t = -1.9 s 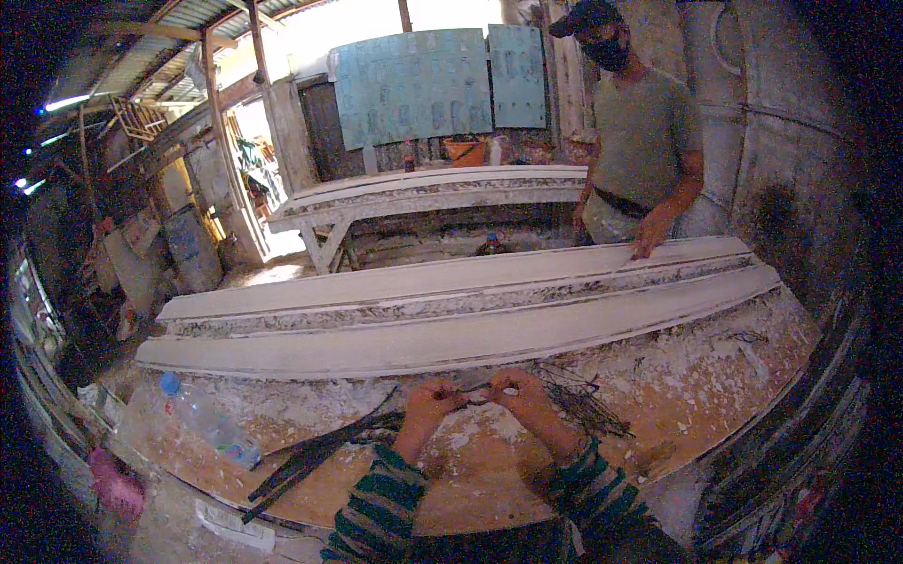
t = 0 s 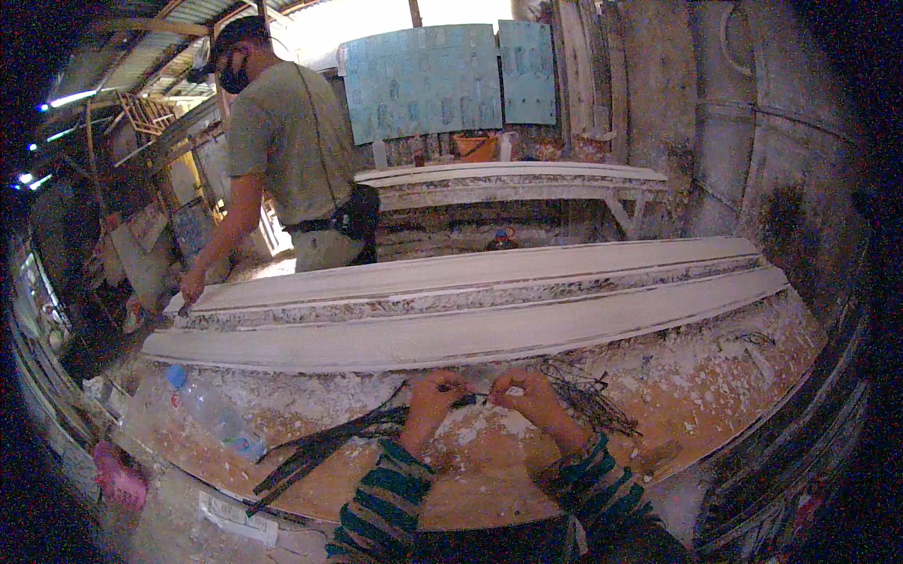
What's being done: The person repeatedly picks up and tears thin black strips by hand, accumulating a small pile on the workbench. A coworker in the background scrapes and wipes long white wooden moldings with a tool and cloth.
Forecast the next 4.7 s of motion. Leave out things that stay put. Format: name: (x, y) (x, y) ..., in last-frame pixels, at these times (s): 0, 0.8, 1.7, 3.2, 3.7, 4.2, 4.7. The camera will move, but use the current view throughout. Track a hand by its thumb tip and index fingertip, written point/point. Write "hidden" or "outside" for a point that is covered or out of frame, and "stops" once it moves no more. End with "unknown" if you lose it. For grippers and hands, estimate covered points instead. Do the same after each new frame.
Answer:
thin black strip: (478, 393) (514, 391) (469, 392) (483, 381) (476, 401) (501, 395) (522, 396)
left hand: (467, 389)/(465, 386) (498, 418)/(493, 418) (456, 377)/(452, 379) (460, 380)/(452, 384) (463, 382)/(457, 384) (494, 405)/(486, 402) (518, 427)/(514, 428)
right hand: (492, 401)/(495, 398) (522, 373)/(521, 364) (488, 422)/(486, 416) (506, 388)/(508, 380) (488, 427)/(484, 415) (507, 390)/(517, 386) (524, 370)/(522, 361)

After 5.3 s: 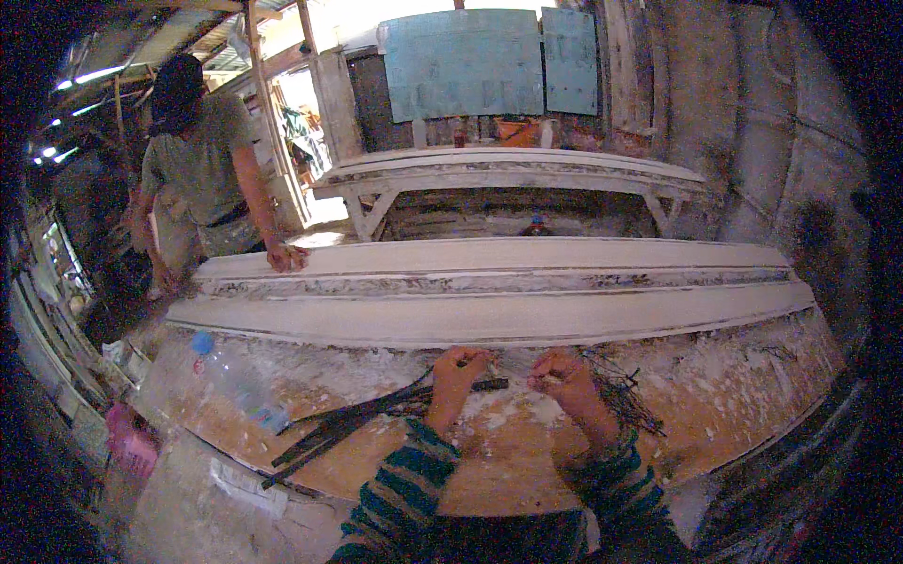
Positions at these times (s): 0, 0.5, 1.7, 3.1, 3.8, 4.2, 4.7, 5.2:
thin black strip: (512, 372) (509, 388) (549, 363) (503, 375) stops
left hand: (489, 358)/(483, 361) (497, 368)/(494, 364) (529, 385)/(526, 383) (483, 353)/(480, 351) stops
right hand: (530, 385)/(534, 379) (517, 409)/(520, 403) (565, 353)/(566, 344) (513, 403)/(528, 401) stops

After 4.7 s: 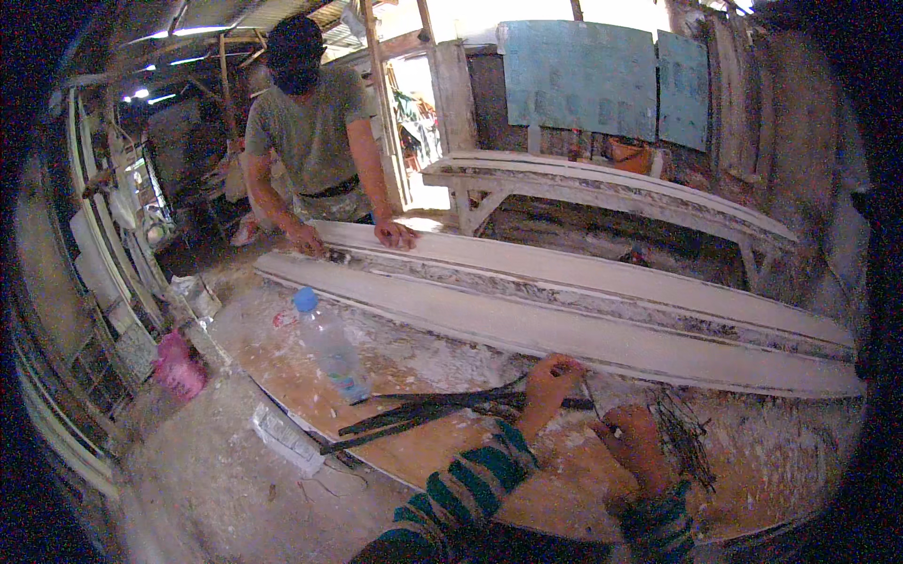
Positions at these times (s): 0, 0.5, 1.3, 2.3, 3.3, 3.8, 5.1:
thin black strip: (591, 396) (589, 396) (588, 396) (639, 403) (651, 409) hidden hidden
left hand: (580, 367)/(572, 363) (578, 368)/(575, 367) (575, 368)/(572, 369) (614, 418)/(610, 412) (622, 427)/(618, 423) (619, 442)/(616, 437) (428, 391)/(427, 383)
right hand: (592, 429)/(608, 429) (592, 429)/(606, 431) (591, 428)/(603, 429) (674, 374)/(672, 385) (700, 374)/(699, 383) (757, 380)/(751, 383) (663, 374)/(668, 380)

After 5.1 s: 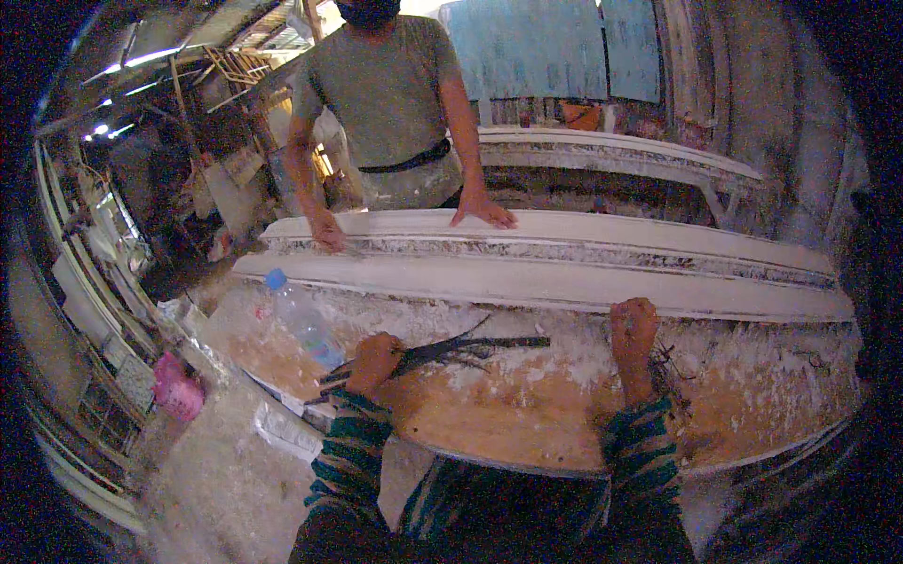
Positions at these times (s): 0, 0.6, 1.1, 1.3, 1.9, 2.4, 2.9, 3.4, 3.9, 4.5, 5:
wide black strip: (391, 361) (408, 304) (557, 327) (559, 341) (549, 338) (551, 333) (558, 332) (563, 333) (568, 328) stops
left hand: (400, 353)/(399, 346) (410, 305)/(408, 304) (556, 325)/(552, 331) (556, 340)/(553, 342) (547, 329)/(546, 335) (550, 331)/(548, 339) (554, 334)/(553, 337) (557, 336)/(559, 338) stops
right hand: (614, 308)/(621, 313) (608, 313)/(613, 315) (564, 337)/(567, 334) (561, 344)/(566, 338) (546, 349)/(556, 333) (555, 344)/(558, 331) (563, 338)/(564, 332) (570, 336)/(571, 330) (571, 334)/(576, 331) (569, 336)/(571, 332) (576, 330)/(576, 331)

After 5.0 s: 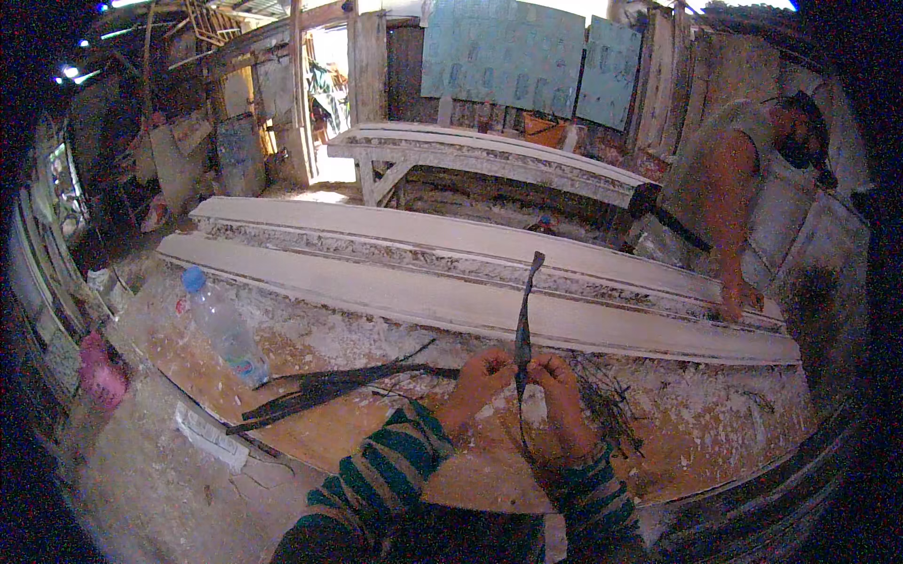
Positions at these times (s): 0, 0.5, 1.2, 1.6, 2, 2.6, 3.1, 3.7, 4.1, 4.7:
wide black strip: (522, 362) (521, 364) (514, 364) (512, 363) (520, 365) (521, 367) (524, 377) (508, 390) (522, 388) (515, 392)
right hand: (530, 365)/(530, 366) (528, 367)/(531, 367) (519, 372)/(523, 373) (522, 373)/(523, 373) (533, 367)/(535, 368) (531, 366)/(534, 366) (530, 368)/(534, 373) (521, 377)/(523, 384) (529, 374)/(532, 378) (535, 368)/(536, 370)

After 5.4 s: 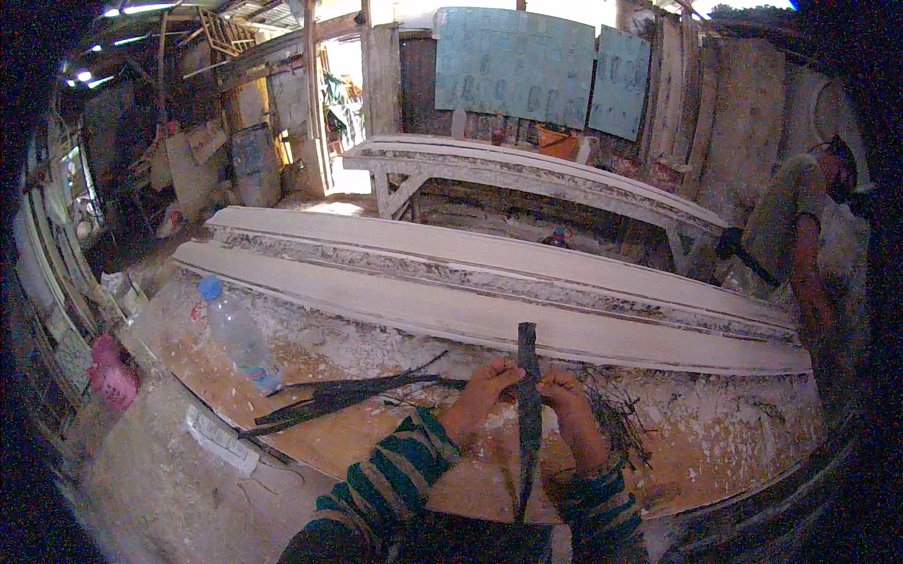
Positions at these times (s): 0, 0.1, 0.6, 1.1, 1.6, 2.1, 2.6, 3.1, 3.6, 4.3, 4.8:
wide black strip: (529, 406) (530, 408) (537, 412) (515, 404) (528, 385) (532, 386) (523, 382) (529, 379) (525, 374) stops
left hand: (522, 370)/(518, 378) (524, 372)/(520, 380) (526, 377)/(524, 383) (495, 349)/(498, 357) (522, 375)/(517, 382) (528, 384)/(519, 389) (522, 377)/(516, 381) (528, 384)/(520, 384) (524, 379)/(512, 384) (521, 374)/(508, 382) (523, 377)/(518, 381)
right hand: (539, 387)/(541, 390) (537, 387)/(539, 389) (541, 379)/(544, 389) (511, 406)/(518, 404) (527, 386)/(530, 390) (537, 379)/(537, 386) (527, 394)/(533, 389) (539, 382)/(545, 368) (525, 395)/(531, 383) stops

